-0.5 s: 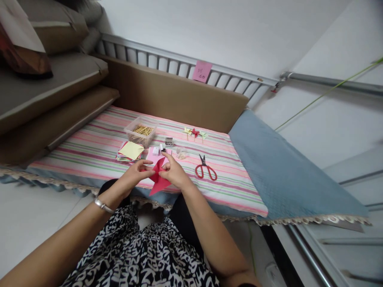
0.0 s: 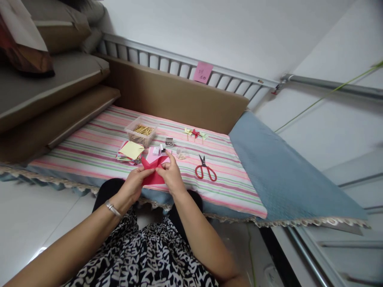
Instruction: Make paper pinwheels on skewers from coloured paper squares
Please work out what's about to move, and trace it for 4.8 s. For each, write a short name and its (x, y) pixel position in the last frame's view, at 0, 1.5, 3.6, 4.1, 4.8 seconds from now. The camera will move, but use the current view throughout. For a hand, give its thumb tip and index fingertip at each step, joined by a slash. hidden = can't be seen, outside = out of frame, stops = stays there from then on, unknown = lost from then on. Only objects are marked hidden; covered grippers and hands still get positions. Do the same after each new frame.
red paper square with diagonal cuts: (154, 171) (155, 172) (149, 135) (149, 139) (148, 139)
left hand: (158, 169)/(158, 167) (159, 174)/(159, 172) (151, 136)/(149, 135) (152, 139)/(152, 139) (151, 140)/(149, 140)
right hand: (156, 168)/(164, 151) (159, 175)/(158, 176) (169, 146)/(166, 146) unknown

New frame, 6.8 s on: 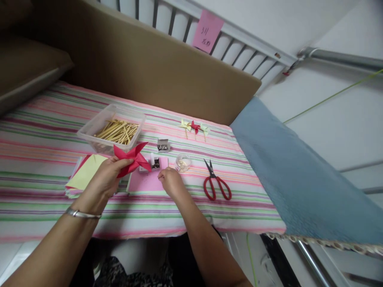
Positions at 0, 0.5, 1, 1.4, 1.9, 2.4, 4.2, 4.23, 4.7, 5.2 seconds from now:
red paper square with diagonal cuts: (133, 159) (133, 161) (136, 163) (136, 162) (140, 164) (148, 166) (153, 174) (152, 175) (153, 176) (136, 175)
left hand: (134, 160)/(132, 159) (134, 162)/(133, 160) (139, 163)/(138, 162) (138, 162)/(137, 162) (143, 164)/(141, 164) (152, 166)/(149, 165) (152, 169)/(149, 174) (153, 169)/(149, 175) (157, 173)/(156, 171) (139, 175)/(136, 172)
right hand: (161, 178)/(157, 178) (162, 176)/(159, 179) (158, 175)/(157, 178) (156, 176)/(156, 179) (167, 166)/(165, 167) (162, 171)/(160, 172) (159, 170)/(161, 165) (160, 169)/(162, 164) (165, 165)/(164, 158) (217, 192)/(214, 186)

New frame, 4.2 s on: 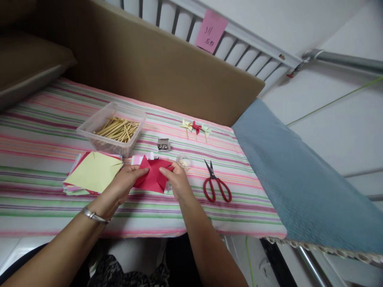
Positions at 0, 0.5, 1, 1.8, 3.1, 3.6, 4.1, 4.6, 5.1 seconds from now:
red paper square with diagonal cuts: (152, 174) (153, 174) (135, 173) outside outside outside outside outside outside
red-handled scissors: (214, 183) (214, 183) (214, 183) (255, 233) hidden hidden hidden hidden outside
left hand: (152, 168)/(148, 173) (157, 172)/(155, 170) (138, 173)/(135, 170) outside/(102, 258) outside outside outside outside outside
right hand: (160, 168)/(162, 163) (165, 164)/(164, 157) (217, 193)/(215, 187) (243, 230)/(238, 218) unknown

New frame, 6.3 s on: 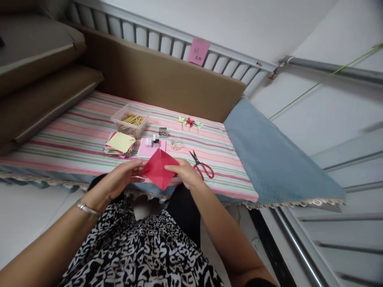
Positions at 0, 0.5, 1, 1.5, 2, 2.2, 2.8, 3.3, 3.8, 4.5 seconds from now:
red paper square with diagonal cuts: (160, 168) (153, 164) (154, 159) (154, 160) (155, 161) (155, 163) (156, 166) (158, 167) (152, 164) (157, 168)
left hand: (145, 162)/(149, 164) (156, 164)/(155, 161) (156, 161)/(154, 157) (157, 165)/(157, 164) (156, 164)/(157, 164) (161, 167)/(161, 162) (159, 168)/(158, 166) (159, 168)/(159, 166) (155, 165)/(152, 164) (160, 172)/(159, 169)
right hand: (164, 168)/(163, 164) (167, 155)/(164, 148) (154, 178)/(151, 178) (157, 165)/(156, 166) (160, 163)/(158, 164) (159, 163)/(158, 164) (160, 166)/(166, 148) (157, 165)/(164, 149) (170, 180)/(163, 177) (161, 172)/(159, 174)

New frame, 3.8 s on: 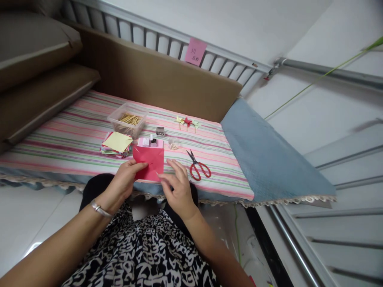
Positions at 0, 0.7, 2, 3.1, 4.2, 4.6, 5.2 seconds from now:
red paper square with diagonal cuts: (148, 163) (154, 167) (159, 179) (156, 168) (150, 168) stops
left hand: (151, 164)/(148, 164) (157, 171)/(155, 169) (159, 181)/(160, 180) (157, 169)/(156, 169) (153, 167)/(151, 166) (155, 169)/(153, 167) (156, 170)/(155, 167)
right hand: (166, 179)/(159, 176) (157, 172)/(156, 174) (160, 177)/(156, 154) (155, 165)/(161, 149) (157, 174)/(154, 175) (155, 170)/(154, 172) (158, 170)/(156, 172)

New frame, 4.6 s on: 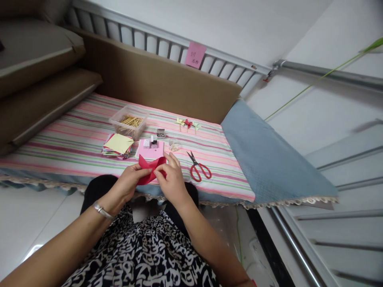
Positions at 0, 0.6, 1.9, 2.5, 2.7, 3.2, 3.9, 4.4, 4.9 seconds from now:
red paper square with diagonal cuts: (151, 169) (153, 170) (157, 171) (148, 170) (145, 161) (144, 129) (147, 133) (148, 137) (150, 139)
left hand: (155, 170)/(153, 167) (156, 171)/(156, 168) (159, 170)/(159, 168) (151, 169)/(149, 166) (148, 159)/(146, 159) (146, 129)/(146, 128) (149, 132)/(149, 132) (152, 136)/(150, 138) (154, 138)/(152, 137)
right hand: (156, 171)/(154, 172) (158, 170)/(156, 173) (161, 169)/(166, 150) (153, 171)/(159, 158) (156, 166)/(159, 152) (154, 131)/(149, 129) (156, 140)/(150, 138) (153, 140)/(151, 139) (154, 140)/(153, 141)

